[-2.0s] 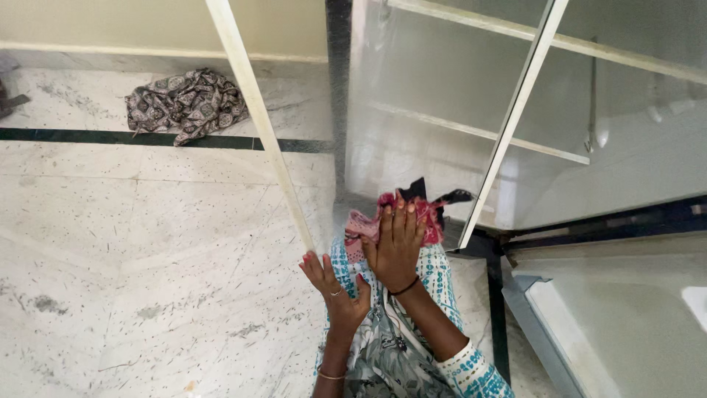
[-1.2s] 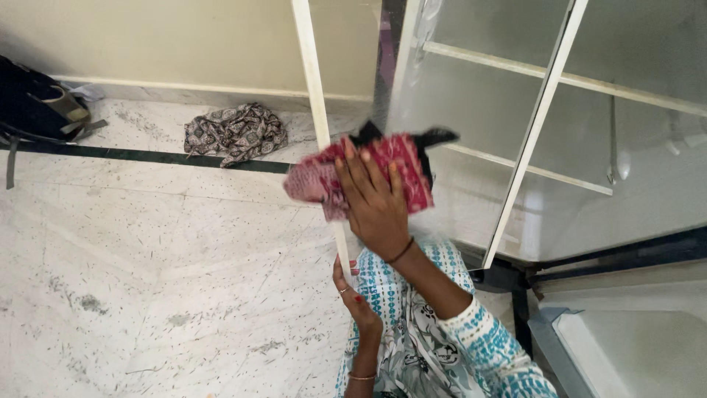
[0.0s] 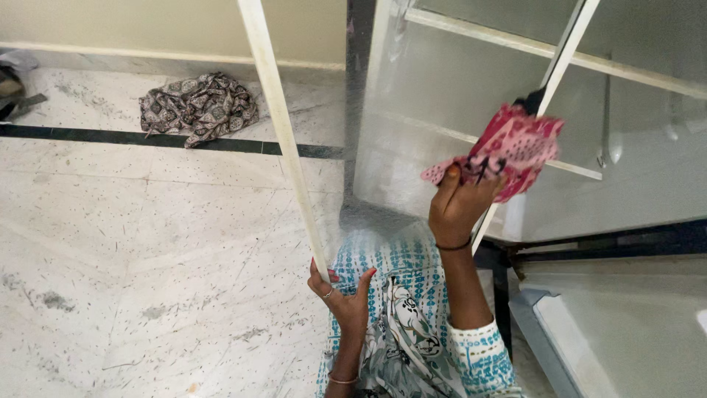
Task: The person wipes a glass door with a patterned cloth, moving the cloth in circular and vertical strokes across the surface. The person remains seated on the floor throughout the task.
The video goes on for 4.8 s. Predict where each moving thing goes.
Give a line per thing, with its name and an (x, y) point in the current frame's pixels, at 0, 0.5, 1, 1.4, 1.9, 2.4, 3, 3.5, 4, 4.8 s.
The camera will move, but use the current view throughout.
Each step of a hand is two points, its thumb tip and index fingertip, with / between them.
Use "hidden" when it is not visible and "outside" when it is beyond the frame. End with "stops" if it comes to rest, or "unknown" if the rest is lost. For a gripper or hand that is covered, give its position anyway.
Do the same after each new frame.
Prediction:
pink and black patterned cloth: (506, 153) (452, 249) (400, 140) (390, 61) (396, 170) (399, 269) (399, 269) (423, 186) (475, 54) (446, 196)
glass shelf with white edge trim: (407, 122) (414, 116) (425, 112) (424, 118) (415, 119) (411, 116) (395, 108) (392, 117) (390, 115) (411, 118)
left hand: (373, 271)/(313, 260) (354, 277)/(318, 258) (350, 292)/(323, 257) (357, 280)/(319, 257) (361, 271)/(318, 259) (332, 276)/(327, 264) (328, 280)/(331, 272) (349, 279)/(327, 275) (382, 282)/(302, 277) (381, 271)/(303, 270)
right hand: (453, 170)/(456, 171) (413, 266)/(415, 266) (358, 164)/(374, 124) (341, 59)/outside (365, 180)/(377, 143) (378, 286)/(385, 261) (379, 286)/(383, 261) (399, 185)/(413, 150) (428, 16)/outside (424, 204)/(452, 174)

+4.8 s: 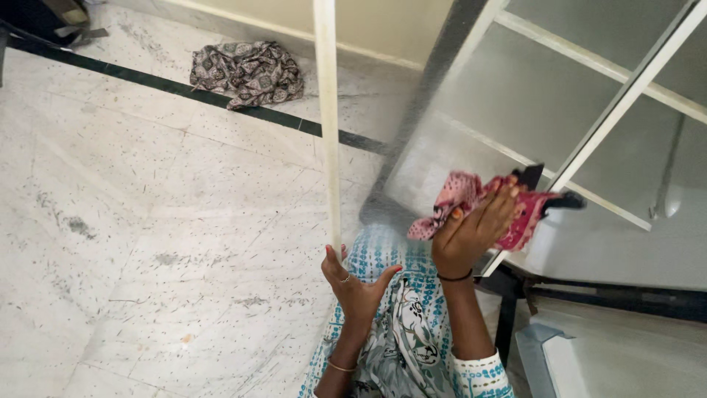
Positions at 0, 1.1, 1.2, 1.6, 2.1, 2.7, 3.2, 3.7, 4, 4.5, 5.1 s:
pink and black patterned cloth: (486, 208) (375, 240) (376, 240) (375, 237) (383, 237) (382, 243) (372, 252) (381, 246) (383, 262) (373, 275) (377, 200)
glass shelf with white edge trim: (466, 122) (471, 122) (471, 122) (469, 120) (471, 116) (477, 121) (477, 122) (482, 122) (477, 120) (457, 118) (469, 125)
left hand: (398, 268)/(323, 249) (345, 265)/(317, 252) (351, 270)/(323, 261) (381, 277)/(364, 246) (394, 256)/(354, 236) (377, 240)/(335, 225) (340, 258)/(336, 239) (344, 194)/(343, 178) (346, 219)/(331, 198) (347, 280)/(336, 265) (330, 186)/(337, 177)
right hand: (461, 210)/(498, 186) (360, 255)/(365, 225) (363, 253)/(364, 225) (387, 250)/(384, 224) (463, 240)/(491, 227) (461, 246)/(501, 237) (463, 248)/(502, 237) (466, 251)/(504, 242) stops

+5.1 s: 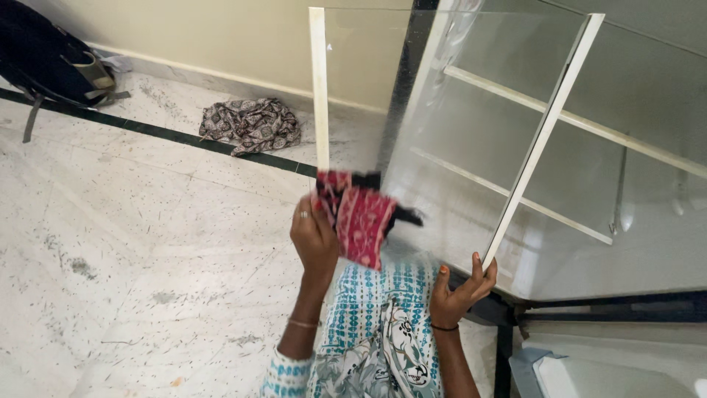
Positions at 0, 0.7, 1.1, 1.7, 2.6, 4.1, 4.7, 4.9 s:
pink and black patterned cloth: (358, 216) (380, 102) (363, 205) (356, 305) (372, 108) (362, 310) (367, 220) (388, 129)
left hand: (315, 205)/(322, 197) (331, 35)/(310, 10) (320, 170)/(322, 174) (328, 287)/(333, 290) (320, 51)/(315, 40) (330, 287)/(330, 273) (327, 182)/(322, 157) (342, 75)/(324, 38)
right hand: (445, 266)/(477, 256) (447, 267)/(480, 256) (447, 270)/(480, 259) (443, 271)/(476, 259) (446, 272)/(480, 261) (411, 280)/(443, 260) stops

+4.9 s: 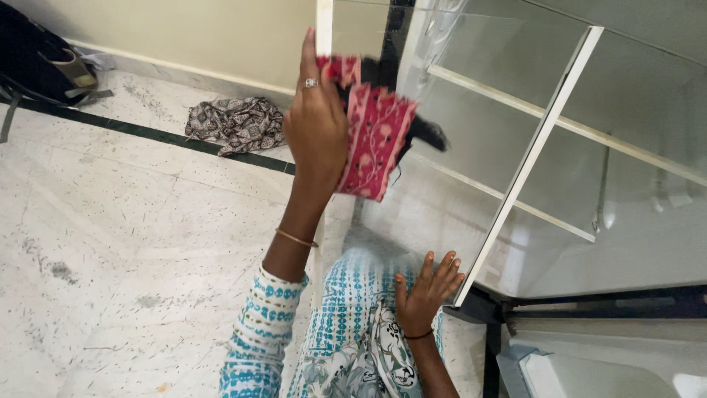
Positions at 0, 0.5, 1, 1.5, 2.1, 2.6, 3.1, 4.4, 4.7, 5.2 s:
pink and black patterned cloth: (373, 127) (373, 79) (353, 126) (352, 308) (342, 244) (366, 92) (363, 87) (360, 290) (359, 291) (342, 303)
glass shelf with white edge trim: (424, 149) (418, 144) (411, 146) (405, 151) (409, 147) (416, 146) (418, 134) (421, 144) (432, 151) (427, 155)
left hand: (326, 73)/(309, 38) (306, 2)/(314, 22) (293, 82)/(280, 57) (318, 289)/(319, 289) (299, 212)/(303, 197) (305, 10)/(305, 39) outside/(297, 28) (317, 245)/(311, 227) (328, 212)/(324, 213) (324, 297)/(316, 279)

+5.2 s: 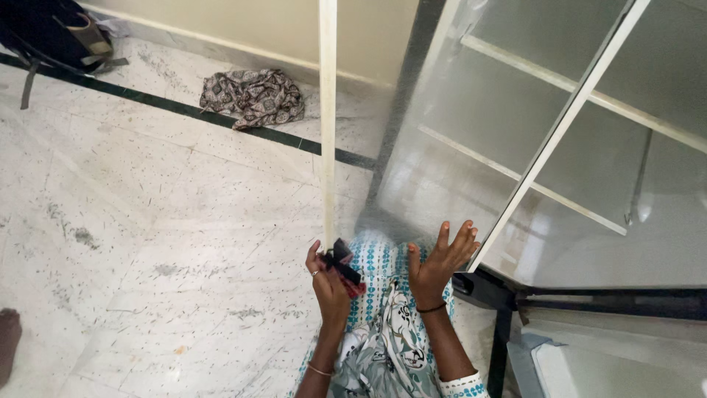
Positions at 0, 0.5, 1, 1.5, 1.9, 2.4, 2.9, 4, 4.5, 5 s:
pink and black patterned cloth: (345, 270) (308, 264) (352, 239) (357, 244) (361, 239) (355, 271) (350, 262) (363, 159) (352, 273) (352, 246)
left hand: (327, 263)/(320, 244) (287, 271)/(306, 285) (354, 245)/(333, 210) (336, 235)/(341, 242) (330, 189)/(337, 181) (334, 260)/(336, 259) (327, 251)/(333, 245) (331, 127)/(325, 108) (331, 253)/(331, 241) (333, 223)/(331, 202)

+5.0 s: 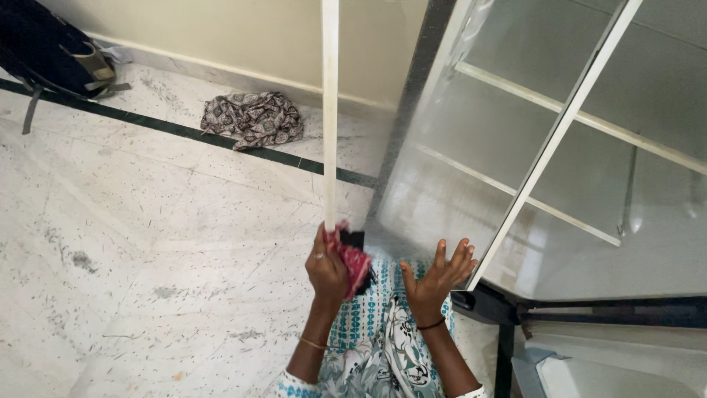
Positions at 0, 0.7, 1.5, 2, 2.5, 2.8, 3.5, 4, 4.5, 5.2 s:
pink and black patterned cloth: (351, 261) (396, 78) (353, 201) (361, 237) (362, 268) (361, 265) (364, 267) (374, 262) (405, 250) (406, 258)
glass shelf with white edge trim: (442, 138) (452, 141) (443, 135) (439, 138) (440, 148) (443, 147) (428, 149) (426, 142) (416, 139) (421, 134)
left hand: (332, 239)/(329, 218) (368, 33)/(349, 18) (392, 204)/(389, 173) (396, 248)/(396, 221) (402, 288)/(399, 262) (405, 285)/(400, 261) (395, 290)/(396, 259) (381, 279)/(375, 253) (377, 271)/(372, 251) (345, 272)/(319, 250)
right hand: (402, 263)/(442, 242) (403, 261)/(446, 242) (401, 260)/(443, 241) (432, 266)/(444, 244) (425, 267)/(437, 257) (421, 266)/(437, 256) (423, 277)/(438, 266) (417, 259)/(421, 255) (414, 253)/(410, 242) (384, 259)/(405, 239)

